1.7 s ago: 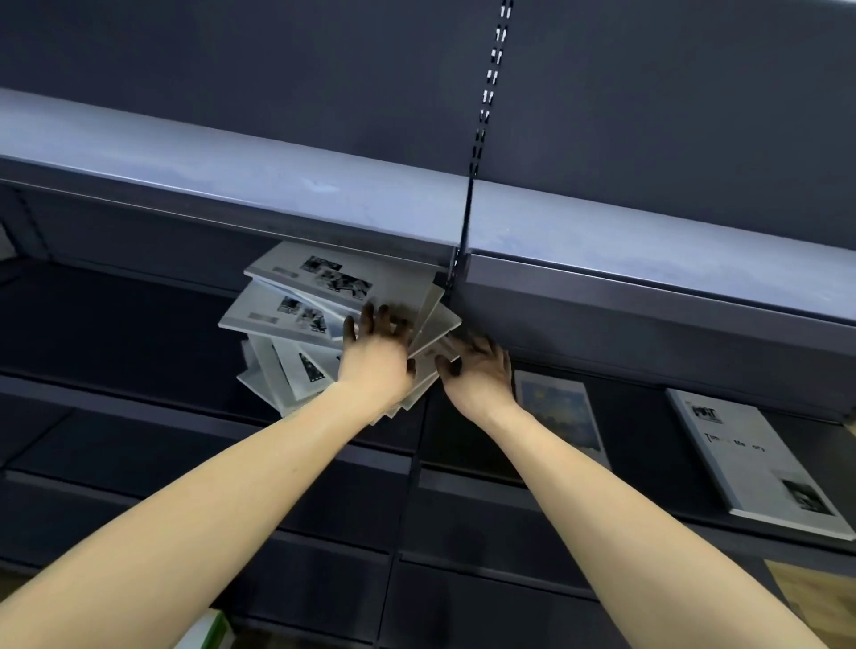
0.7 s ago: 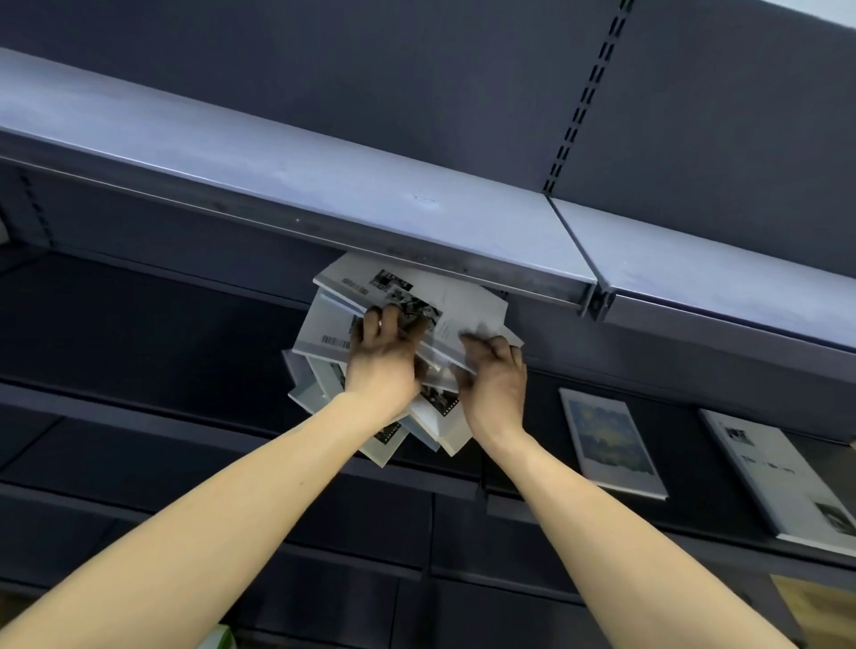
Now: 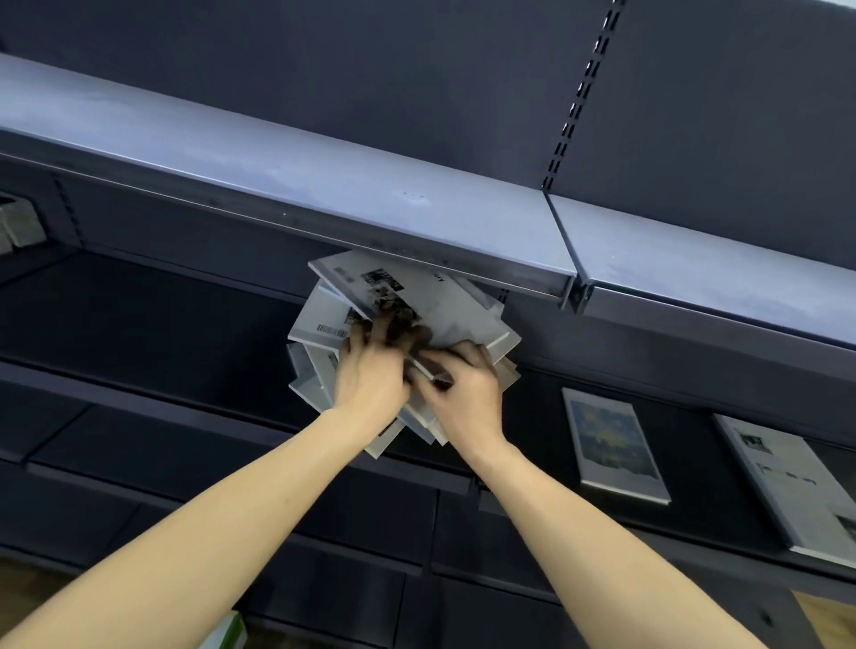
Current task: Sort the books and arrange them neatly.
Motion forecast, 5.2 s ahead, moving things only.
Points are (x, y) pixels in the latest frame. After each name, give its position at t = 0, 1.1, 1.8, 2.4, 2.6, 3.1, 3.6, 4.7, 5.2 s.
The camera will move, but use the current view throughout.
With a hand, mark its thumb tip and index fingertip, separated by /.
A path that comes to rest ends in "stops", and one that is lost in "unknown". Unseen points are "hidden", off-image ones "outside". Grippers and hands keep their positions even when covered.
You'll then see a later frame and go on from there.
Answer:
large white notebook with photo collage: (408, 301) (435, 334) (504, 369) (615, 462) (662, 489) (760, 535) (763, 510) (751, 477) (733, 477)
left hand: (405, 365)/(422, 324) (389, 341)/(385, 318) (448, 348)/(450, 320) (597, 449)/(589, 418) (662, 485)/(647, 451) (789, 557)/(770, 505) (810, 532)/(785, 483) (840, 523)/(802, 479) (825, 512)/(785, 475)
right hand: (416, 368)/(420, 355) (474, 349)/(484, 365) (578, 401)/(569, 397) (721, 494)/(710, 505) (764, 530)/(771, 540) outside outside outside outside

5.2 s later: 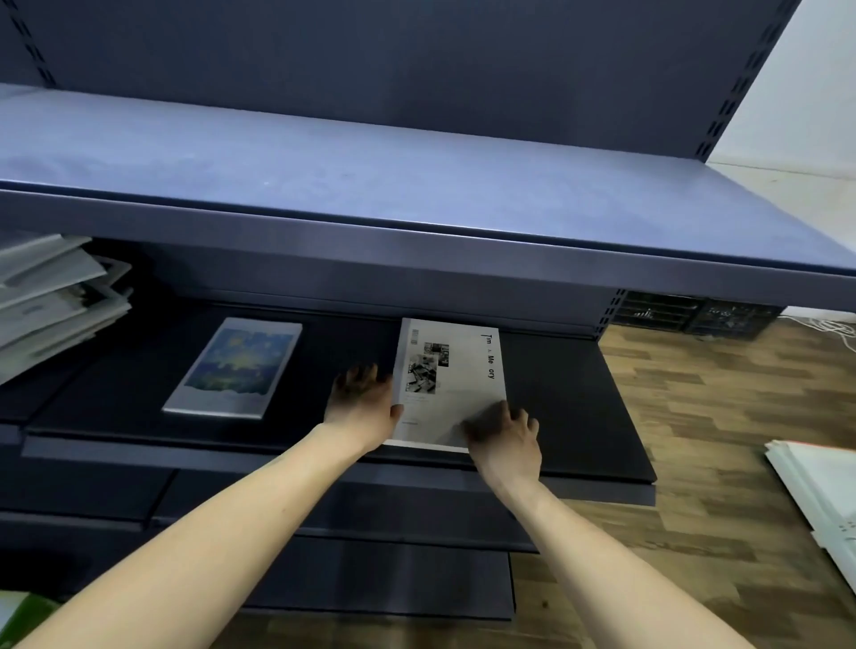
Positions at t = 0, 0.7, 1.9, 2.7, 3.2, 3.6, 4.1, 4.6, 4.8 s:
small notebook with hazy blue cover: (19, 249) (19, 249) (19, 249) (19, 249) (19, 249) (19, 249) (23, 256) (46, 261) (57, 268)
left hand: (401, 400)/(388, 369) (402, 409)/(391, 382) (56, 495)/(29, 455) outside outside outside outside outside outside
right hand: (461, 420)/(498, 408) (442, 414)/(456, 389) (96, 479)/(133, 409) outside outside outside outside outside outside

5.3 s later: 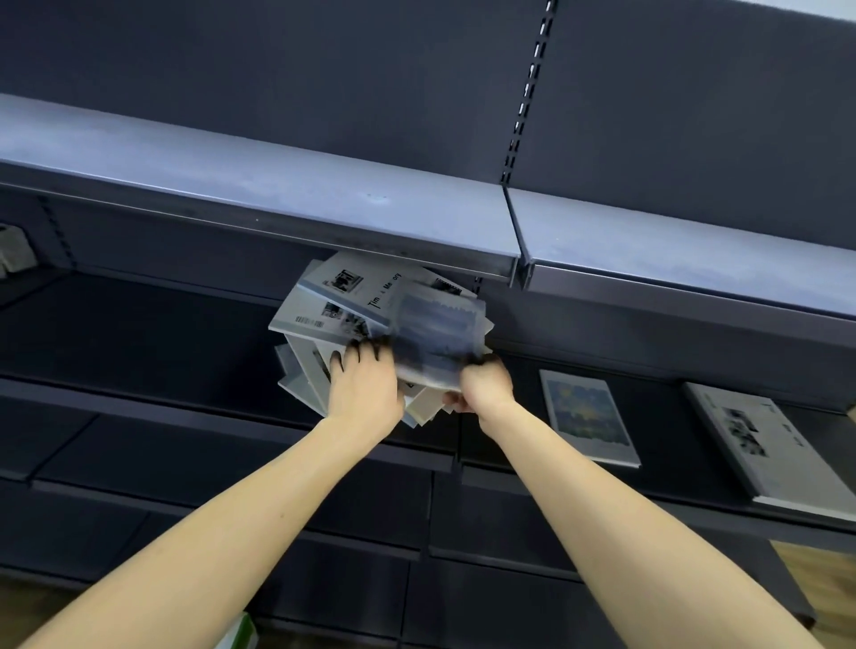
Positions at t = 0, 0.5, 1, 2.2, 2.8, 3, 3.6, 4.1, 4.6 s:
small notebook with hazy blue cover: (437, 336) (482, 347) (550, 379) (597, 417) (593, 418) (588, 417) stops
left hand: (395, 388)/(382, 342) (437, 393)/(425, 346) (497, 419)/(490, 364) (553, 433)/(542, 389) (549, 437)/(534, 401) (547, 436)/(532, 404) (550, 439)/(534, 411) (556, 421)/(533, 381) (519, 416)/(489, 379)
right hand: (470, 369)/(467, 362) (525, 367)/(519, 363) (600, 401)/(588, 403) (647, 444)/(643, 441) (616, 432)/(641, 434) (611, 430)/(633, 434) (608, 429)/(633, 435) (580, 413)/(585, 388) (526, 389)/(524, 359)

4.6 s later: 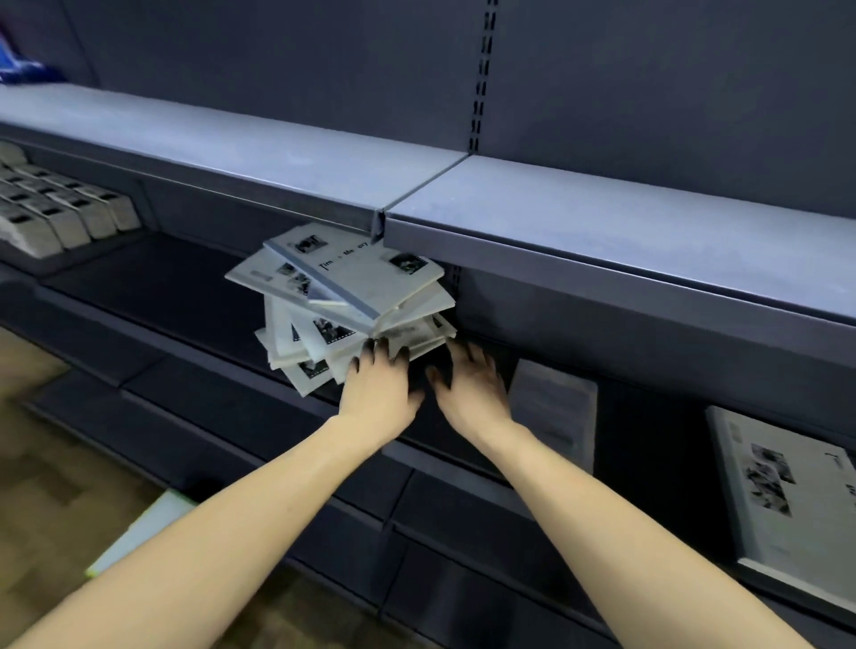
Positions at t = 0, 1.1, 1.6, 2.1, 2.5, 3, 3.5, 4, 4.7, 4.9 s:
large white notebook with two corner photos: (353, 268) (339, 263) (325, 276) (345, 284) (362, 295) (410, 305) (473, 341) (562, 393) (722, 498) (764, 524)
left hand: (420, 388)/(402, 348) (317, 318)/(308, 280) (301, 301)/(284, 276) (295, 290)/(291, 264) (299, 292)/(313, 262) (328, 293)/(327, 263) (394, 318)/(399, 287) (482, 366)/(488, 331) (593, 462)/(598, 411) (625, 485)/(626, 433)
right hand: (432, 362)/(449, 334) (343, 307)/(360, 290) (323, 319)/(341, 307) (375, 289)/(404, 304) (391, 309)/(398, 319) (444, 324)/(442, 331) (514, 378)/(509, 377) (630, 445)/(616, 447) (829, 594)/(791, 582) outside/(840, 614)

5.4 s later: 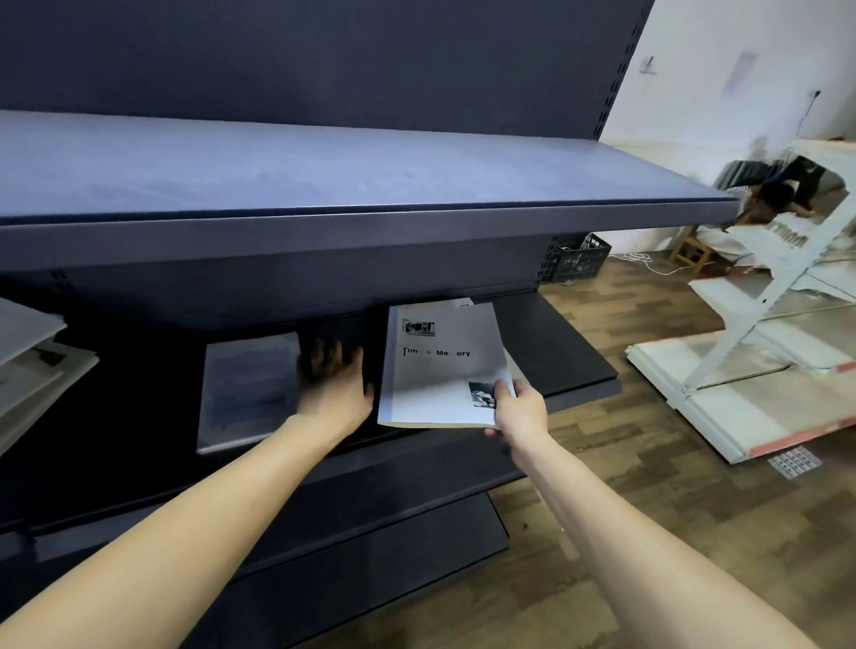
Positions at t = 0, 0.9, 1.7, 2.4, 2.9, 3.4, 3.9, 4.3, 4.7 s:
large white notebook with two corner photos: (444, 365) (451, 351) (454, 349) stops
left hand: (368, 378)/(357, 337) (404, 367)/(381, 338) (427, 366)/(399, 348) (430, 367)/(402, 350) (424, 367)/(397, 340) (305, 407)/(267, 388) (60, 503)/outside outside outside
right hand: (504, 381)/(492, 387) (488, 353)/(504, 344) (490, 364)/(511, 359) (490, 362)/(508, 357) (450, 343)/(446, 324) (344, 380)/(332, 344) (112, 464)/(118, 408) outside outside

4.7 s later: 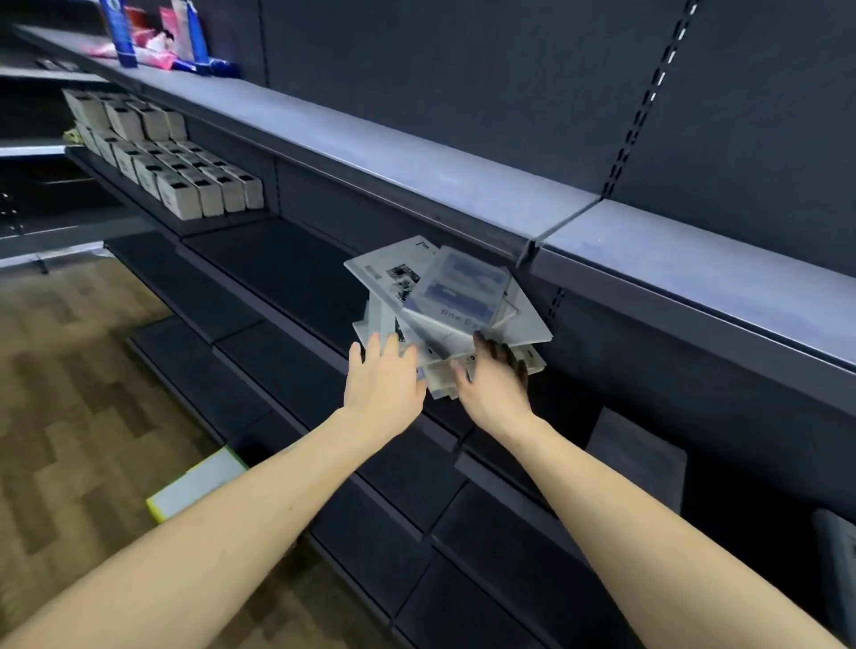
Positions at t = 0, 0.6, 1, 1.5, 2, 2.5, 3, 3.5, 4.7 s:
small blue notebook with cloud cover: (459, 289) (462, 288) (478, 304) (468, 325) (476, 349) (545, 375) (626, 427) (649, 464) (626, 470)
left hand: (422, 374)/(409, 350) (412, 327)/(407, 303) (401, 320)/(409, 293) (409, 317)/(400, 306) (434, 333)/(420, 332) (472, 345)/(476, 329) (545, 401)/(555, 375) (573, 441)/(578, 415) (574, 441)/(573, 426)
right hand: (456, 358)/(478, 332) (452, 309)/(501, 305) (445, 321)/(489, 333) (439, 341)/(457, 358) (497, 367)/(499, 367) (577, 410)/(581, 402) (670, 465)/(668, 460) (690, 503)/(693, 497) (641, 486)/(672, 510)

